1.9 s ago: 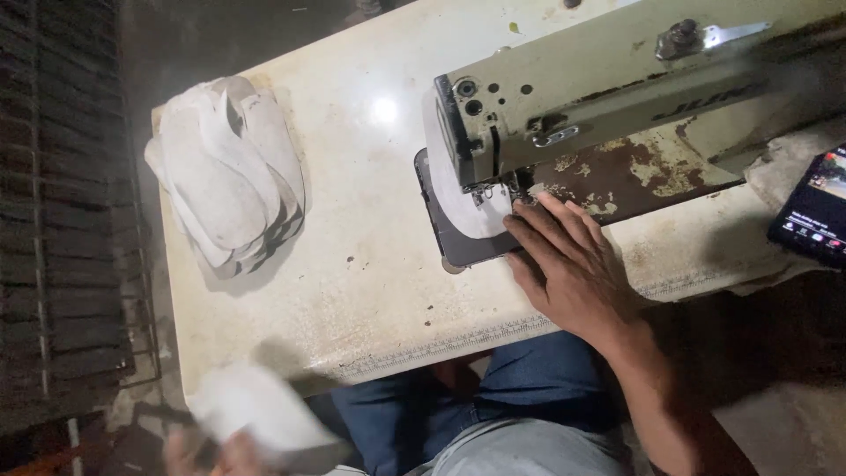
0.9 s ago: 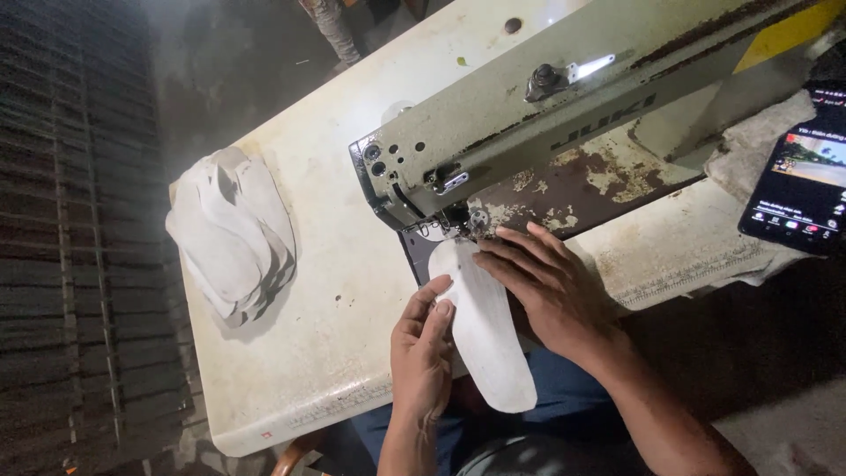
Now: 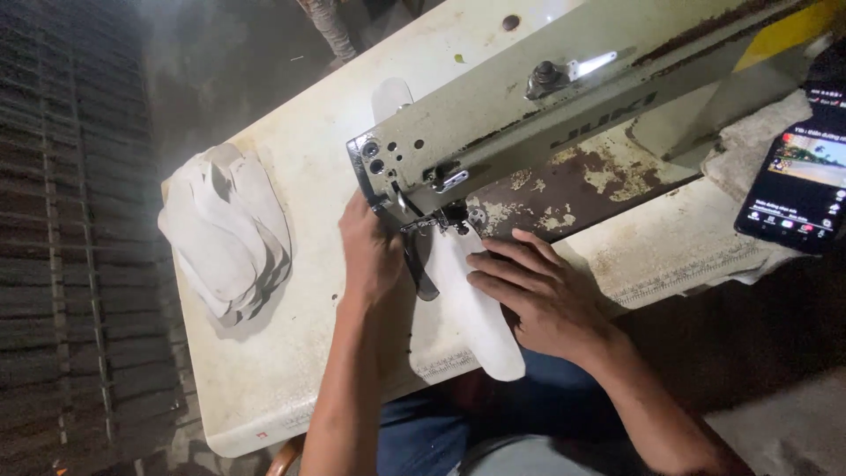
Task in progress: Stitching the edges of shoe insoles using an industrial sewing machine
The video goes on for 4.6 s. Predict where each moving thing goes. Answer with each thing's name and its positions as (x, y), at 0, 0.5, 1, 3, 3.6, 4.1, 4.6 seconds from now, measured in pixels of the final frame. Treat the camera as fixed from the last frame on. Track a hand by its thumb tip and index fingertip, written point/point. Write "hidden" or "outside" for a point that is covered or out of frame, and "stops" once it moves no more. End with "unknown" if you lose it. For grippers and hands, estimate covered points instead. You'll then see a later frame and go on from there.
white fabric insole: (393, 106) (353, 186) (275, 179) (203, 223) stops
white fabric insole: (472, 299) (465, 290) (454, 273) (435, 236) (432, 229) stops
stained off-white insole: hidden hidden hidden hidden hidden (335, 398) (480, 360)
left hand: (395, 212)/(402, 200) (339, 202)/(315, 200) (283, 223)/(263, 211) unknown
right hand: (499, 289)/(470, 283) (489, 301)/(459, 288) (493, 302)/(465, 293) (477, 282)/(474, 269) (470, 299)/(465, 265) (473, 302)/(467, 255) (475, 295)/(466, 256)

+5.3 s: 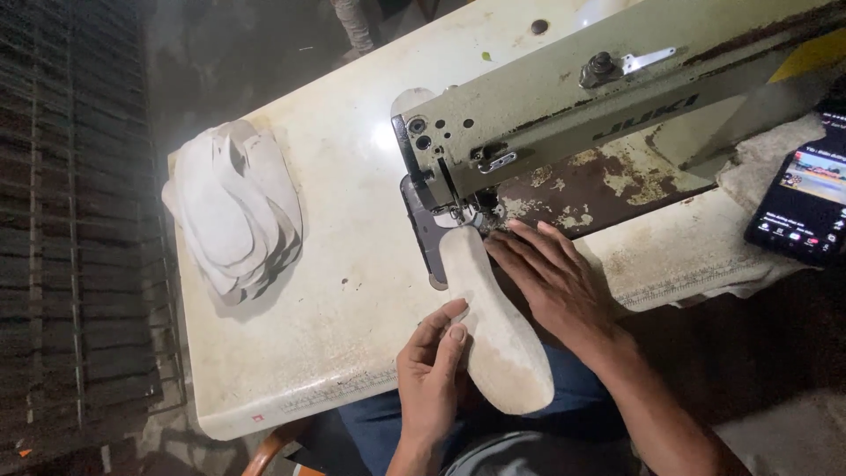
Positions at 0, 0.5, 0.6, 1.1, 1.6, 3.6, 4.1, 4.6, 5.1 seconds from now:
white fabric insole: (412, 108) (412, 108) (412, 108) (409, 99) (384, 138) (220, 195) stops
stained off-white insole: (492, 321) (491, 302) (488, 300) (479, 283) (471, 258) (451, 219) (443, 210) (437, 194) (453, 218)
off-white fabric insole: hidden hidden hidden hidden hidden hidden hidden (234, 447) (500, 360)
left hand: (460, 329)/(465, 306) (462, 309)/(464, 287) (441, 286)/(447, 273) (408, 212)/(409, 167) (387, 175)/(372, 184) unknown
right hand: (515, 265)/(486, 244) (510, 275)/(481, 259) (512, 281)/(477, 261) (507, 288)/(470, 266) (519, 292)/(474, 281) (504, 276)/(493, 263) (501, 275)/(492, 254) (503, 279)/(494, 249) (500, 281)/(485, 250)

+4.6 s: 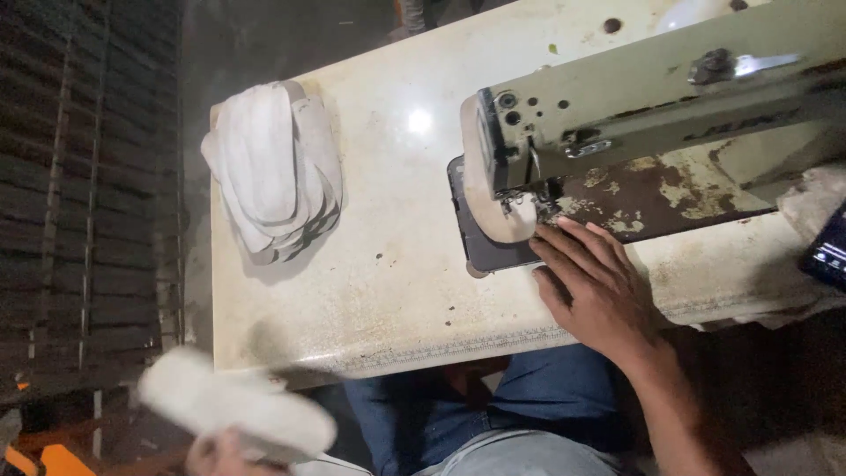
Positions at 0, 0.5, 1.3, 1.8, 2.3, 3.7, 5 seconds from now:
stained off-white insole: (482, 178) (495, 205) (489, 74) (489, 74) (426, 107) (254, 160) (254, 160)
off-white fabric insole: (238, 405) (550, 341) (558, 291) (560, 271) (548, 252) (499, 215) (459, 190)
left hand: (235, 431)/(220, 430) (486, 342)/(491, 319) (494, 299)/(495, 281) (446, 231)/(449, 220) (416, 190)/(430, 146) unknown
right hand: (537, 273)/(532, 241) (534, 274)/(523, 241) (553, 264)/(529, 240) (553, 277)/(520, 263) (526, 293)/(516, 269) (543, 277)/(531, 267) (540, 265)/(533, 246)

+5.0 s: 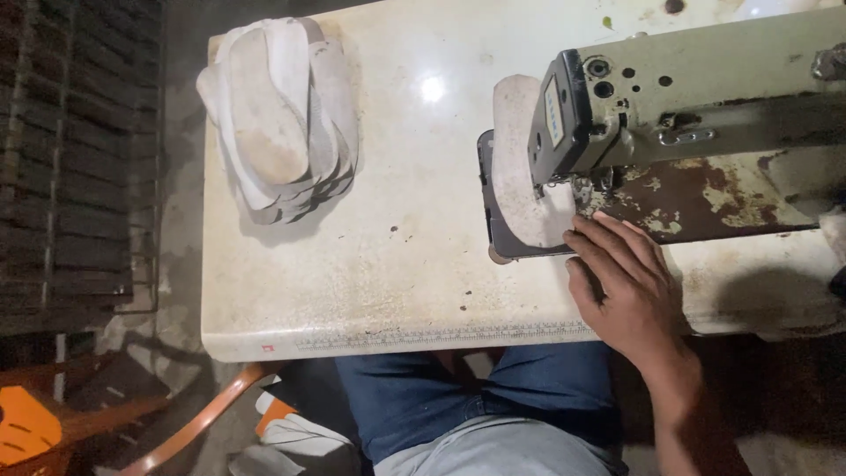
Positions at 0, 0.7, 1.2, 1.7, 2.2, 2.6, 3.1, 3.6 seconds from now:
off-white fabric insole: (518, 169) (535, 145) (545, 124) (572, 68) (572, 68) (572, 68) (484, 85) (442, 118)
wide off-white insole: hidden hidden (401, 293) (536, 318) (547, 299) (542, 283) (535, 272) (530, 244)
right hand: (568, 258)/(564, 237) (567, 265)/(565, 238) (565, 266)/(565, 236) (588, 259)/(558, 232) (585, 271)/(560, 236) (589, 270)/(550, 260) (571, 278)/(553, 256) (577, 283)/(549, 263)

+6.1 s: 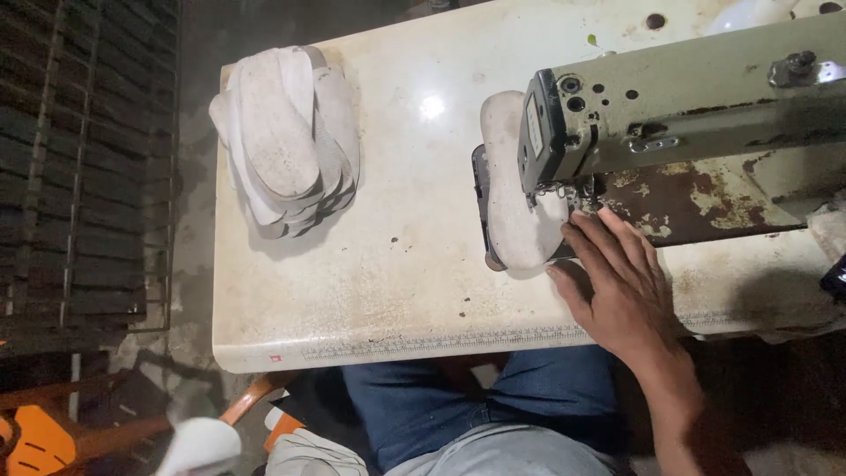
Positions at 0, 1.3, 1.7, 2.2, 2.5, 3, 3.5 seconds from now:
wide off-white insole: (513, 182) (512, 202) (525, 72) (525, 72) (525, 72) (499, 66) (468, 102)
bright white insole: (198, 447) (531, 347) (538, 322) (542, 303) (542, 289) (532, 279) (525, 261)
left hand: (158, 416)/(143, 417) (506, 375)/(491, 321) (515, 353)/(506, 300) (520, 334)/(509, 283) (483, 278)/(478, 248) (456, 170)/(447, 128) (425, 137)/(418, 138)
right hand: (549, 271)/(564, 233) (584, 282)/(539, 256) (568, 278)/(543, 254) (569, 277)/(547, 250) (581, 274)/(543, 251) (564, 281)/(539, 248) (561, 285)/(527, 264)

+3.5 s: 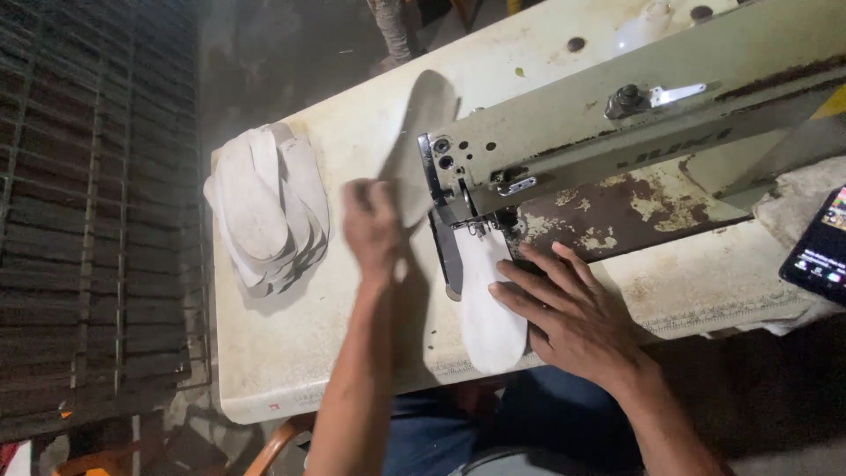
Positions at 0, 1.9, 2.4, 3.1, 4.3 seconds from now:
wide off-white insole: (412, 152) (256, 209) stops
bright white insole: (488, 291) (475, 240) (475, 240) (468, 234) (462, 230)
off-white fabric insole: hidden hidden hidden (417, 400) (491, 335)
right hand: (527, 310)/(489, 294) (520, 298)/(517, 278) (506, 306)/(508, 272) (505, 308)/(510, 256) (563, 296)/(507, 267)

